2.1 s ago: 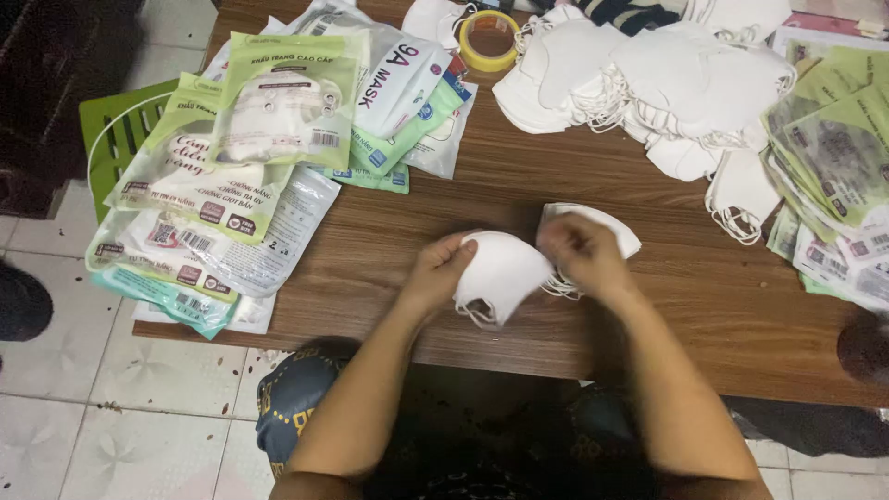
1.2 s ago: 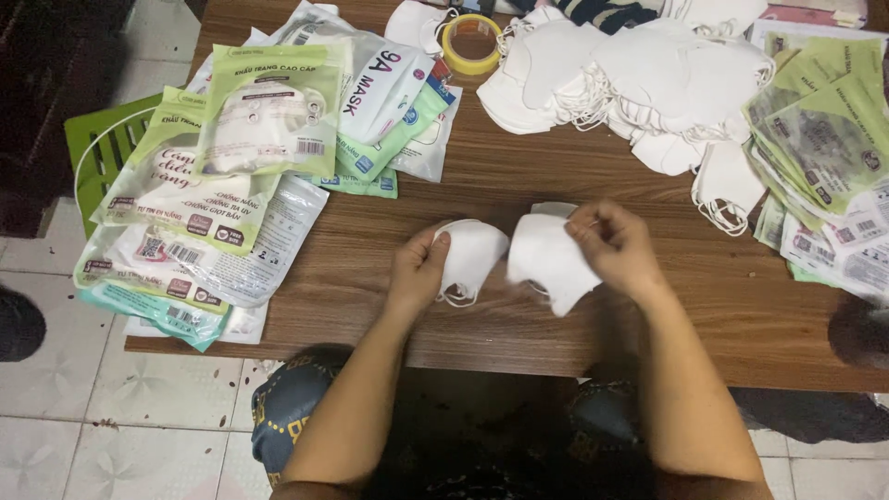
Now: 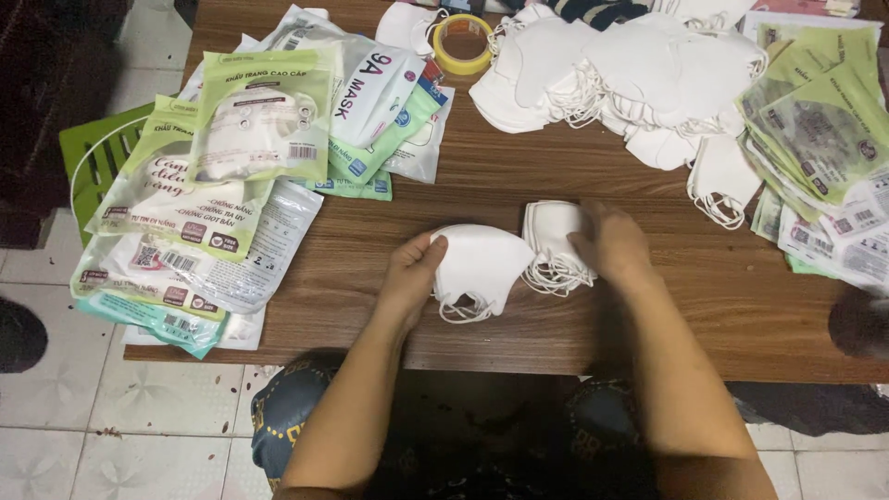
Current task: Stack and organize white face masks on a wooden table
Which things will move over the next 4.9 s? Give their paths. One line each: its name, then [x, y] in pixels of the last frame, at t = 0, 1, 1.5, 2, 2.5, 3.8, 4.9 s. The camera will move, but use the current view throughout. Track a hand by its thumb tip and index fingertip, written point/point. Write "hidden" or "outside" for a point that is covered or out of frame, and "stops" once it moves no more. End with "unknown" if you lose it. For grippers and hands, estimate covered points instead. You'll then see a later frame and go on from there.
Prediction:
white face mask: [557, 229] [504, 278] hidden hidden hidden hidden hidden
white face mask: hidden [565, 227] [565, 227] [565, 227] [522, 265] hidden hidden
white face mask: hidden hidden hidden hidden hidden [557, 230] [521, 274]
right hand: [573, 238]/[583, 205] [514, 247]/[516, 238] [571, 225]/[577, 204] [580, 233]/[585, 212] [536, 247]/[539, 241] [571, 240]/[582, 211] [525, 258]/[526, 250]

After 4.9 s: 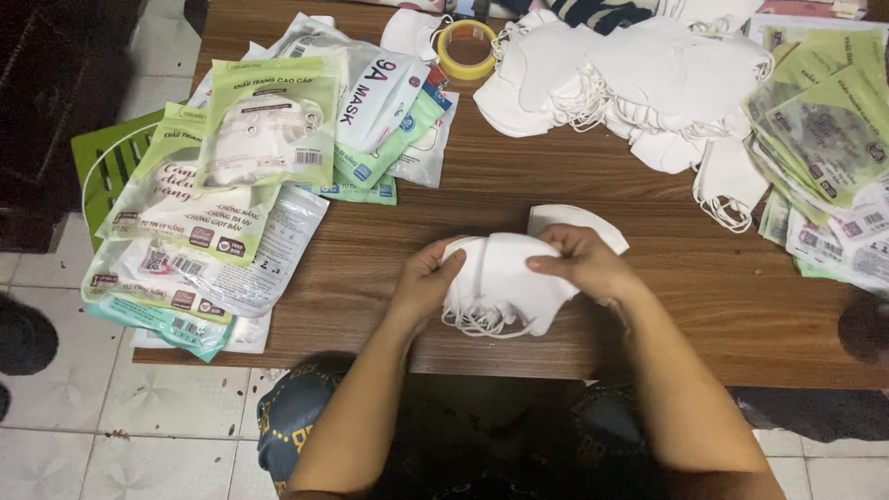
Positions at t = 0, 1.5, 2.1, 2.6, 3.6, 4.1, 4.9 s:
stack of white face masks: [476, 281] [484, 272] [482, 271] [480, 270] [492, 277] [488, 278] [494, 284]
white face mask: [583, 222] [583, 222] [583, 222] [559, 254] hidden hidden hidden
white face mask: hidden hidden hidden hidden [560, 233] [560, 233] [515, 278]
left hand: [464, 249]/[467, 236] [467, 264]/[482, 250] [464, 262]/[477, 243] [472, 249]/[472, 238] [470, 255]/[477, 253] [469, 254]/[475, 252] [476, 255]/[485, 253]
right hand: [528, 262]/[530, 254] [574, 251]/[591, 218] [578, 243]/[584, 214] [570, 242]/[572, 232] [577, 244]/[587, 213] [576, 243]/[588, 210] [526, 272]/[529, 250]

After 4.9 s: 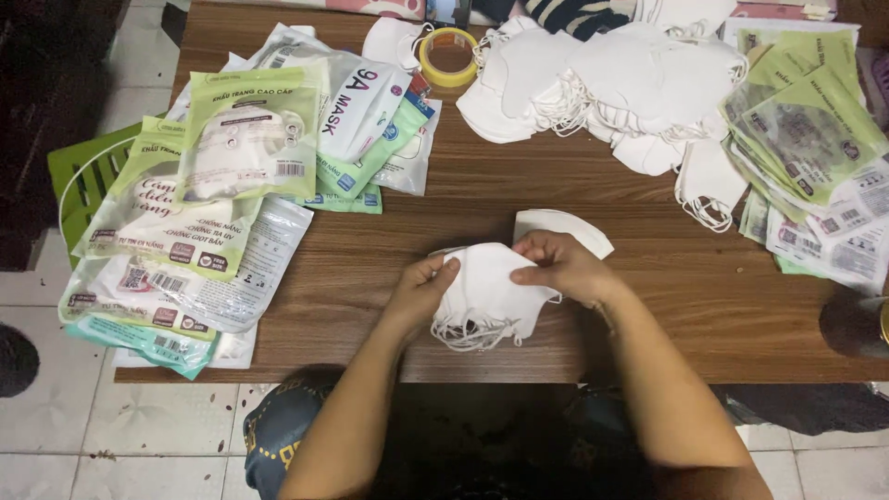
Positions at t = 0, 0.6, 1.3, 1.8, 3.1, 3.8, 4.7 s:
white face mask: hidden hidden hidden hidden [543, 240] [543, 240] [493, 289]
right hand: [511, 278]/[513, 256] [494, 287]/[497, 267] [553, 253]/[564, 220] [568, 220]/[576, 216] [549, 241]/[559, 223] [564, 231]/[569, 220] [501, 263]/[504, 255]

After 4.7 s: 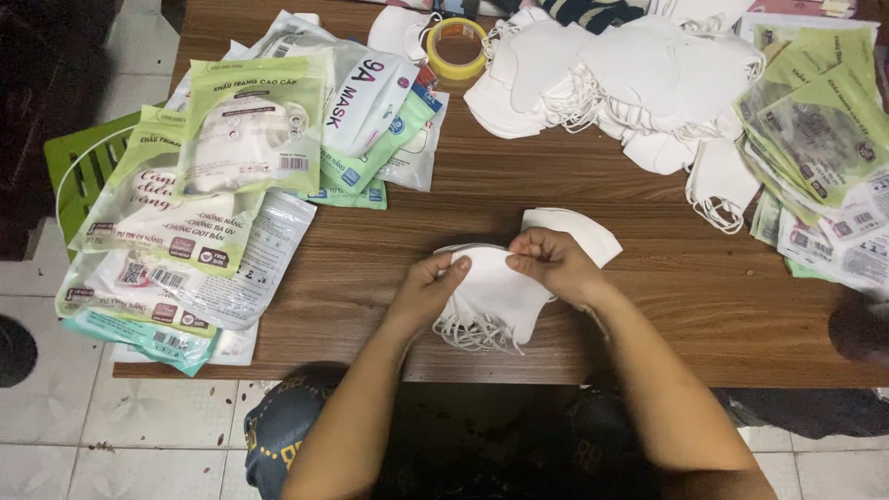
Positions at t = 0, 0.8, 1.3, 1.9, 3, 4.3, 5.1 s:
stack of white face masks: [483, 292] [479, 274] [479, 277] [468, 275] [486, 287] [487, 284] [477, 289]
white face mask: [578, 232] [578, 232] [578, 232] [559, 230] [491, 286] hidden hidden
white face mask: hidden hidden hidden hidden [566, 235] [566, 235] [529, 286]
left hand: [472, 260]/[479, 261] [445, 247]/[453, 245] [449, 249]/[456, 247] [449, 250]/[455, 247] [471, 263]/[476, 264] [462, 259]/[468, 256] [469, 261]/[478, 261]
right hand: [509, 261]/[512, 254] [509, 278]/[505, 262] [567, 248]/[579, 218] [577, 217]/[582, 208] [504, 269]/[506, 266] [568, 246]/[586, 209] [528, 264]/[529, 256]

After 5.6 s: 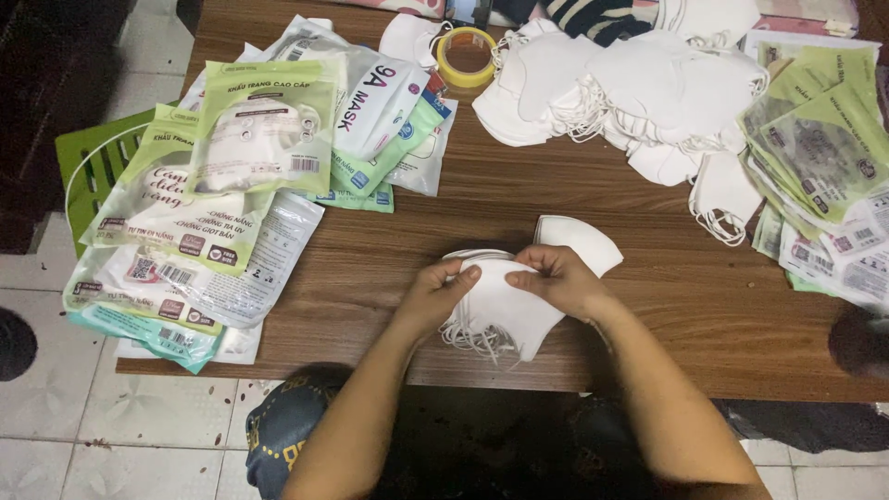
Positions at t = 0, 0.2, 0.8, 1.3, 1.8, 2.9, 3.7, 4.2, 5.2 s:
white face mask: [581, 240] [581, 240] [581, 240] [581, 240] [581, 240] [522, 293] [501, 296] hidden hidden
right hand: [509, 283]/[510, 277] [506, 283]/[509, 278] [503, 289]/[503, 280] [575, 255]/[586, 225] [576, 256]/[587, 228] [527, 283]/[533, 279] [508, 289]/[514, 280] [532, 261]/[536, 248] [571, 258]/[583, 230]

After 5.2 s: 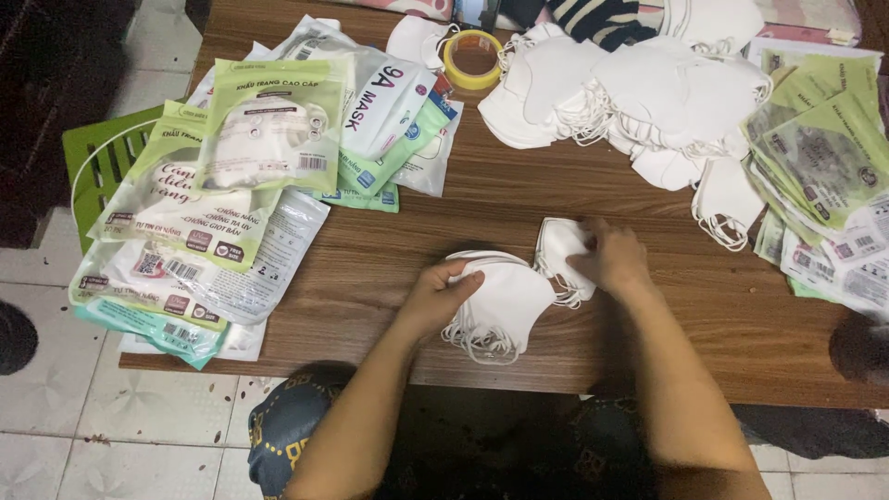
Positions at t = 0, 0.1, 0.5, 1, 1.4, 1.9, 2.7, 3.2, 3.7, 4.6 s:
white face mask: [564, 247] [563, 249] [575, 252] [529, 306] [511, 304] [504, 302] hidden hidden hidden hidden
white face mask: hidden hidden hidden [569, 242] [569, 242] [569, 242] [569, 242] [569, 242] [566, 241] [512, 292]
left hand: [486, 276]/[489, 266] [482, 275]/[486, 264] [477, 270]/[481, 262] [479, 272]/[485, 262] [483, 270]/[491, 268] [494, 278]/[499, 273] [480, 277]/[485, 262] [484, 277]/[488, 265] [469, 264]/[470, 248] [484, 270]/[490, 258]
right hand: [573, 260]/[586, 233] [572, 261]/[580, 242] [578, 252]/[592, 236] [516, 289]/[520, 281] [506, 285]/[514, 282] [502, 287]/[509, 282] [572, 255]/[576, 245] [576, 257]/[594, 229] [596, 226]/[602, 222] [525, 269]/[525, 262]

